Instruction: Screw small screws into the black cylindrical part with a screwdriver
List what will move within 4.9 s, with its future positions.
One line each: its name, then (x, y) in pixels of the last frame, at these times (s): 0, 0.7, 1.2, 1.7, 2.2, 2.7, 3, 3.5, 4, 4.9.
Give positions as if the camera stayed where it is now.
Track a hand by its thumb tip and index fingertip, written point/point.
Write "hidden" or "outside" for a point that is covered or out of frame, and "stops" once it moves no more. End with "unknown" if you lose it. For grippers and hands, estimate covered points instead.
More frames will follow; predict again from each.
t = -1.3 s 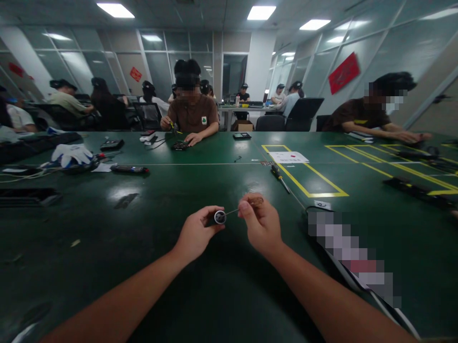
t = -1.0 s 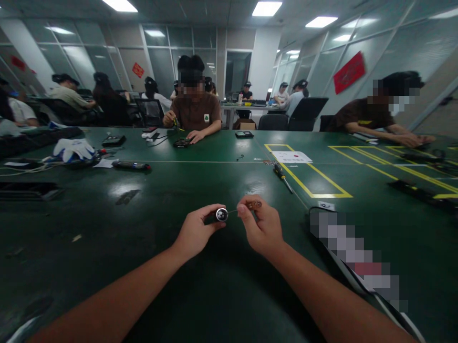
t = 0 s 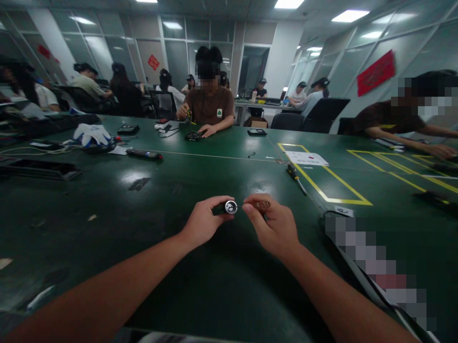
left hand: (232, 216)/(235, 201) (227, 213)/(230, 199) (226, 211)/(229, 197) (226, 210)/(227, 195) stops
right hand: (246, 205)/(244, 205) (253, 195)/(250, 195) (256, 197)/(252, 193) (246, 206)/(242, 204) (250, 202)/(246, 200) stops

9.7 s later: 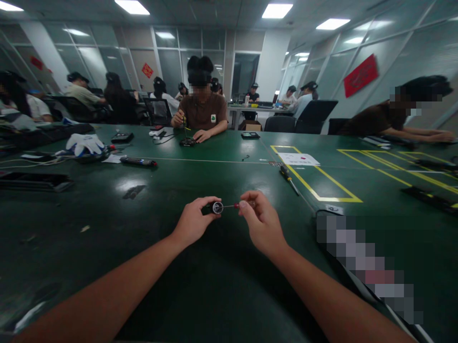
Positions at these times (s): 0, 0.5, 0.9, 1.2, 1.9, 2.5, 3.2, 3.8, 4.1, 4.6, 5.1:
right hand: (241, 201)/(238, 200) (256, 187)/(251, 192) (247, 195)/(243, 195) (246, 197)/(242, 196) (238, 207)/(230, 217) (250, 189)/(244, 197) (243, 198)/(239, 199) (237, 206)/(232, 204) (233, 208)/(230, 211) (241, 200)/(239, 199) (255, 188)/(250, 192)

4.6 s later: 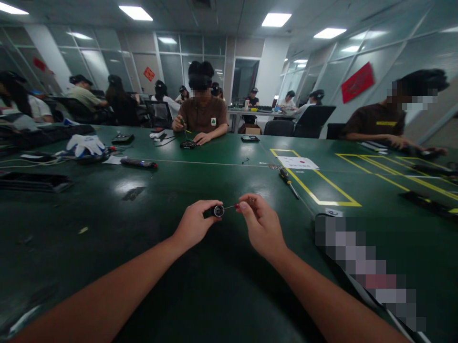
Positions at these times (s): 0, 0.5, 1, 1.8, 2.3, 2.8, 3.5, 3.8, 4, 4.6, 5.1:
small red-handled screwdriver: (238, 205) (244, 200) (238, 203) (242, 204) (241, 203) (238, 206) (237, 205) (243, 202) (242, 202) (233, 214) (236, 208)
right hand: (242, 203)/(239, 201) (255, 191)/(251, 194) (240, 205)/(237, 202) (251, 192)/(247, 197) (248, 198)/(244, 198) (238, 207)/(234, 204) (241, 202)/(237, 201) (256, 189)/(251, 195) (250, 193)/(245, 197) (233, 214)/(228, 220) (237, 207)/(237, 207)

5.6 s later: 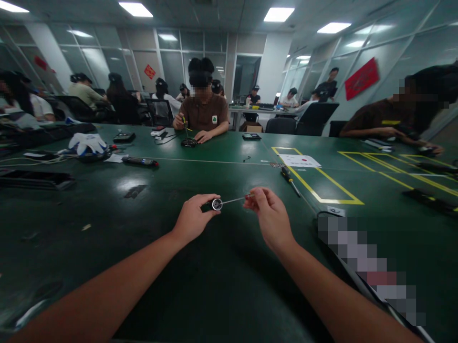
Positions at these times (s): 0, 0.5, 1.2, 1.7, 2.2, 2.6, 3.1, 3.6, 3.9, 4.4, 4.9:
small red-handled screwdriver: (243, 198) (239, 201) (241, 203) (238, 206) (240, 200) (242, 202) (240, 202) (241, 206) (239, 206) (239, 207) (243, 200)
right hand: (256, 187)/(251, 192) (242, 200)/(238, 197) (246, 200)/(245, 199) (238, 205)/(234, 208) (243, 200)/(243, 195) (246, 196)/(243, 201) (247, 200)/(243, 189) (247, 198)/(237, 197) (242, 204)/(237, 191) (241, 205)/(237, 190) (251, 191)/(245, 196)

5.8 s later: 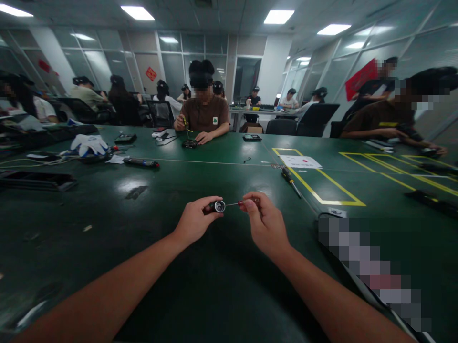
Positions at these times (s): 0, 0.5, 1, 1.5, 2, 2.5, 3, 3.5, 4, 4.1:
right hand: (247, 200)/(243, 198) (241, 206)/(235, 213) (240, 206)/(236, 205) (242, 204)/(235, 207) (248, 195)/(244, 198) (253, 193)/(247, 195) (251, 196)/(246, 196) (248, 199)/(244, 198) (246, 200)/(241, 201) (246, 198)/(244, 199)

